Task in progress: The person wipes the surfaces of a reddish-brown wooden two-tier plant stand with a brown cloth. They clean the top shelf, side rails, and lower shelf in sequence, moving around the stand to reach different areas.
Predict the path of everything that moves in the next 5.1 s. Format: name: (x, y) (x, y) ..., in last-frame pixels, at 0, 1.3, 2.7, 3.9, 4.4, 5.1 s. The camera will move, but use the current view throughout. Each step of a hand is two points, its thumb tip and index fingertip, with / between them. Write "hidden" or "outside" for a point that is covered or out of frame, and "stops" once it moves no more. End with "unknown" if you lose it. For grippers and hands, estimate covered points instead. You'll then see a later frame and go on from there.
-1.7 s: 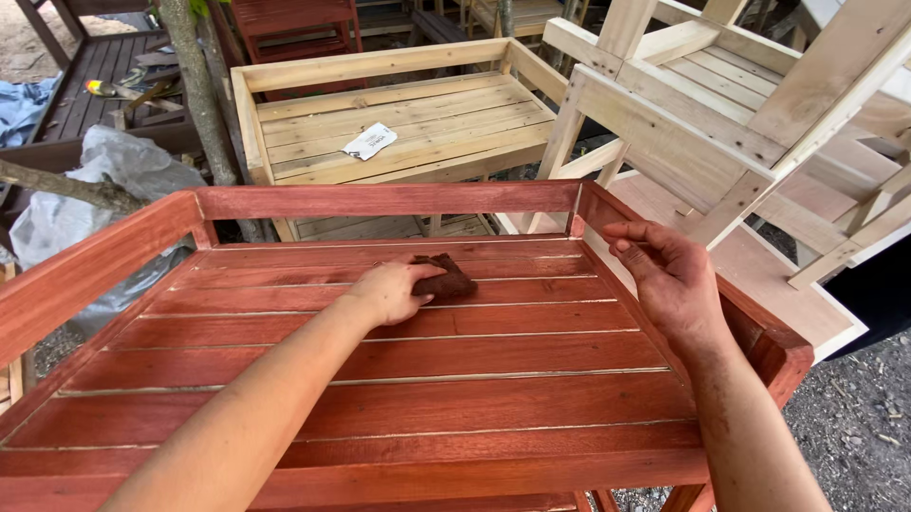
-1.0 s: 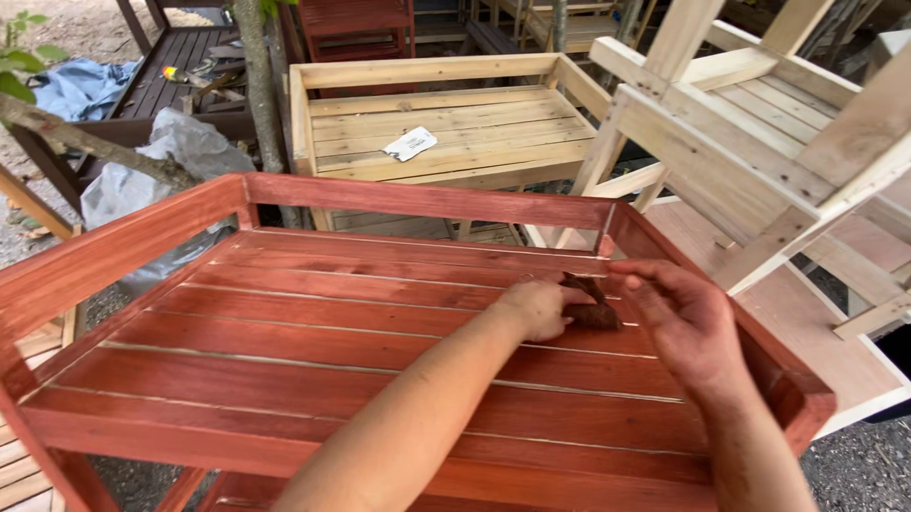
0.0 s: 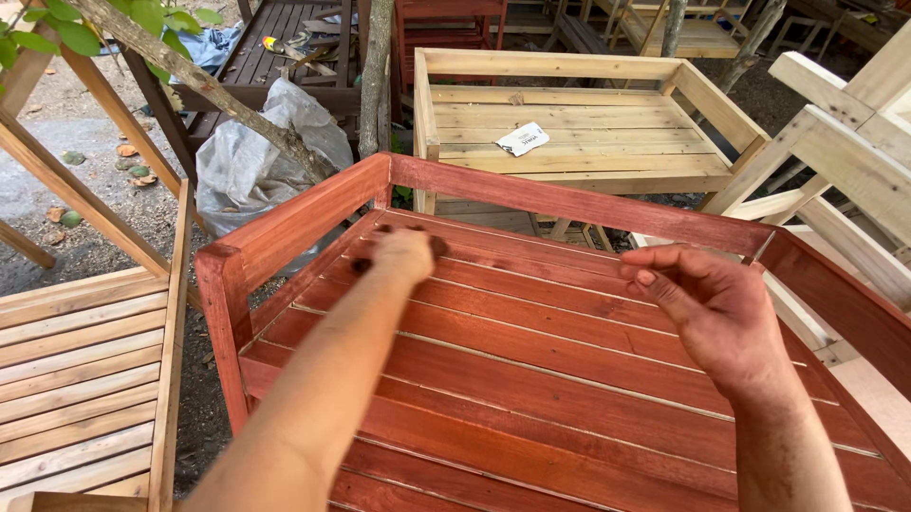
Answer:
brown cloth: (404, 247) (582, 283) (416, 224) (532, 241) (750, 316) (617, 281)
left hand: (420, 261)/(417, 244) (589, 299)/(610, 280) (415, 234)/(418, 213) (533, 258)/(536, 237) (773, 344)/(777, 325) (630, 294)/(616, 281)
right hand: (636, 282)/(624, 262) (647, 286)/(636, 264) (679, 296)/(667, 269) (909, 381)/(889, 336) outside outside

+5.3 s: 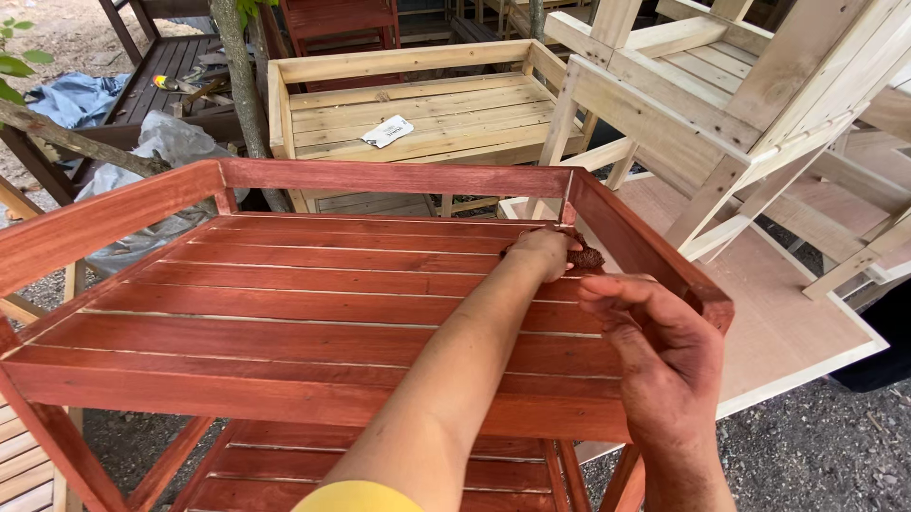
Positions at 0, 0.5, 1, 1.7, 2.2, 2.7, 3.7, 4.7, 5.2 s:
brown cloth: (572, 255) (282, 258) (143, 330) outside outside outside outside outside outside
reddish-brown wooden plant stand: (363, 327) (363, 327) (363, 327) (405, 364) (385, 466) outside outside outside outside
left hand: (566, 266)/(576, 248) (273, 259)/(272, 248) (90, 329)/(63, 293) outside outside outside outside outside outside
right hand: (607, 316)/(594, 284) (515, 432)/(500, 409) (401, 445)/(399, 409) (446, 374)/(437, 355) (368, 507)/(449, 488) outside outside outside outside

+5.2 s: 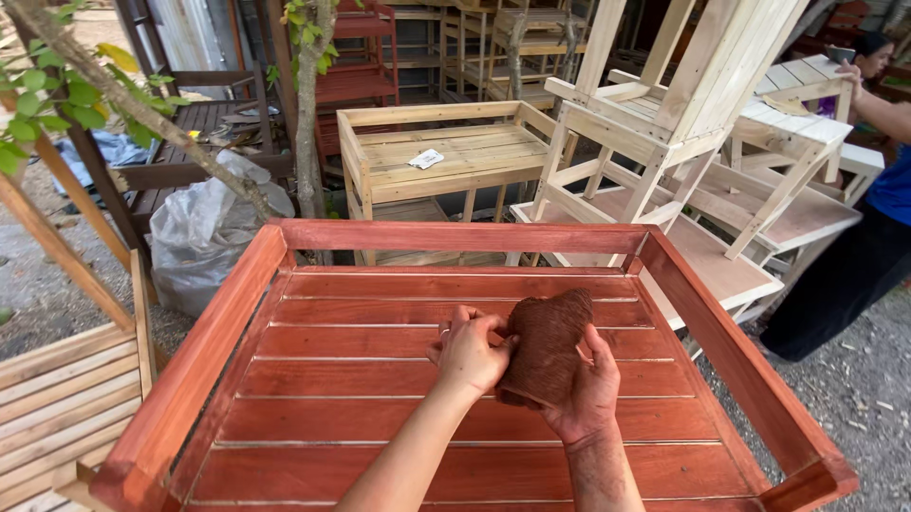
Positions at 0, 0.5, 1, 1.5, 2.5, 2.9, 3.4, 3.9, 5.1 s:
brown cloth: (545, 348) (530, 225) (341, 210) (361, 217) (629, 254) (634, 257) (620, 257) (554, 251) (447, 246)
left hand: (518, 342)/(506, 331) (426, 312)/(412, 291) (347, 341)/(330, 315) (387, 338)/(369, 308) (492, 259)/(482, 213) (457, 278)/(465, 237) (460, 257)/(472, 237) (426, 270)/(449, 220) (360, 319)/(355, 276)
right hand: (585, 324)/(537, 312) (522, 216)/(542, 210) (310, 236)/(336, 224) (351, 220)/(365, 212) (605, 273)/(627, 254) (608, 269)/(642, 245) (603, 252)/(623, 240) (534, 261)/(558, 238) (441, 260)/(452, 232)

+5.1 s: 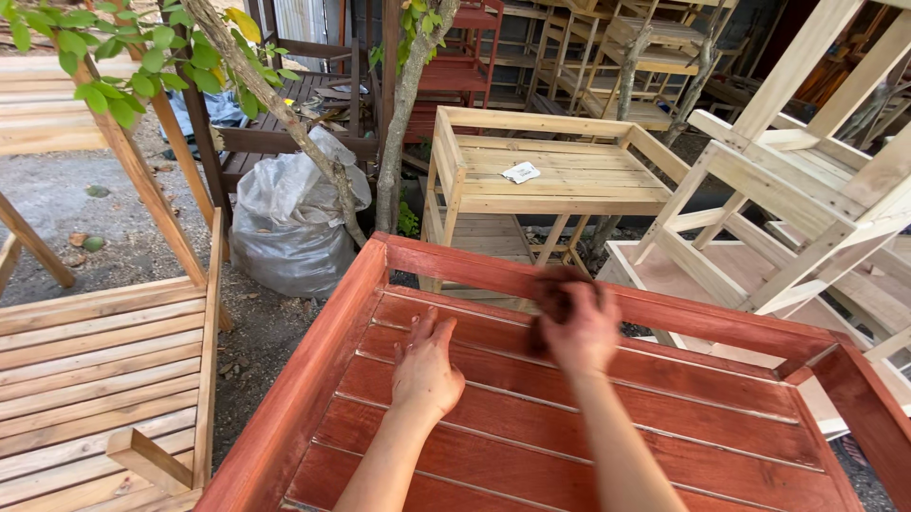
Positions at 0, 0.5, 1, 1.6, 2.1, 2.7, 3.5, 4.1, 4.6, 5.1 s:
brown cloth: (557, 303) (601, 301) (404, 248) (430, 268) (397, 270) (393, 316) (426, 220) (509, 283) (410, 259) (423, 275)
left hand: (444, 372)/(447, 318) (417, 377)/(404, 322) (398, 395)/(378, 346) (401, 385)/(387, 351) (401, 383)/(389, 353) (403, 372)/(394, 359) (403, 376)/(396, 370) (403, 363)/(405, 363) (405, 362)/(406, 356) (418, 368)/(412, 348)
right hand: (545, 316)/(568, 288) (580, 312)/(612, 293) (397, 270)/(405, 241) (444, 239)/(444, 229) (396, 267)/(401, 251) (397, 283)/(399, 281) (417, 233)/(423, 202) (507, 307)/(496, 267) (419, 279)/(412, 260) (415, 293)/(416, 279)

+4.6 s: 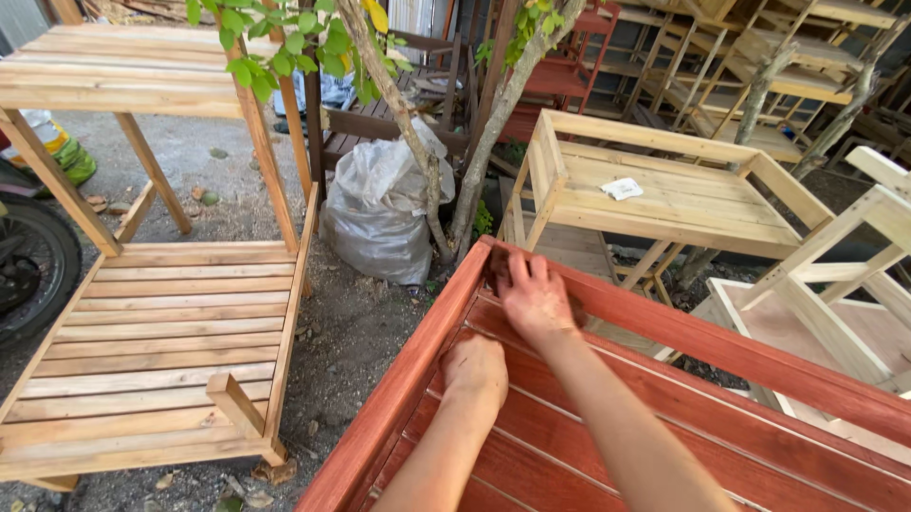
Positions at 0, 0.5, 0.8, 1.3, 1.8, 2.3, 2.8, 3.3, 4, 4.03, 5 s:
brown cloth: (505, 270) (514, 287) (552, 299) (504, 295) (511, 278) (607, 308) (491, 267) (475, 312) (358, 504) (360, 504) (465, 432)
left hand: (483, 374)/(484, 368) (495, 383)/(491, 360) (496, 382)/(496, 358) (483, 380)/(485, 369) (490, 380)/(491, 376) (494, 379)/(494, 371) (435, 347)/(422, 323) (359, 348)/(372, 328) (319, 382)/(334, 342) (317, 385)/(333, 346) (364, 484)/(406, 448)
right hand: (512, 292)/(507, 271) (504, 304)/(506, 290) (554, 323)/(548, 311) (495, 308)/(495, 296) (509, 294)/(504, 283) (601, 332)/(596, 286) (491, 258)/(507, 243) (470, 314)/(475, 292) outside/(345, 482) outside/(349, 482) (409, 428)/(433, 383)

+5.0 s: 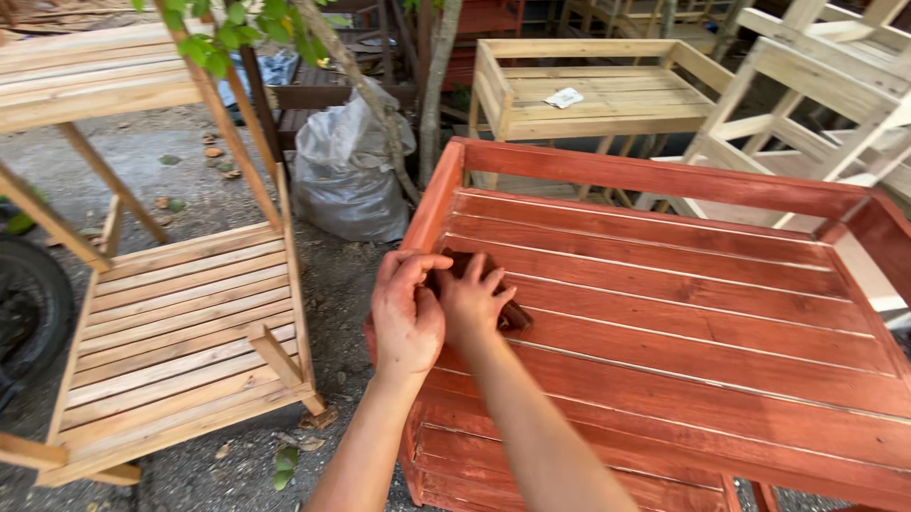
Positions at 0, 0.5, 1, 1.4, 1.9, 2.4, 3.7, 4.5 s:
brown cloth: (477, 289) (479, 292) (613, 315) (877, 393) (636, 357) (850, 426) (720, 394) outside
left hand: (418, 295)/(442, 261) (488, 307)/(515, 294) (569, 351)/(571, 320) (595, 365)/(587, 332) (570, 356)/(572, 319) (595, 354)/(594, 330) (675, 423)/(681, 366) (674, 429)/(678, 374)
right hand: (433, 296)/(443, 260) (455, 296)/(462, 274) (588, 342)/(590, 309) (841, 388)/(857, 358) (614, 397)/(612, 357) (836, 447)/(824, 416) (689, 413)/(679, 395) outside

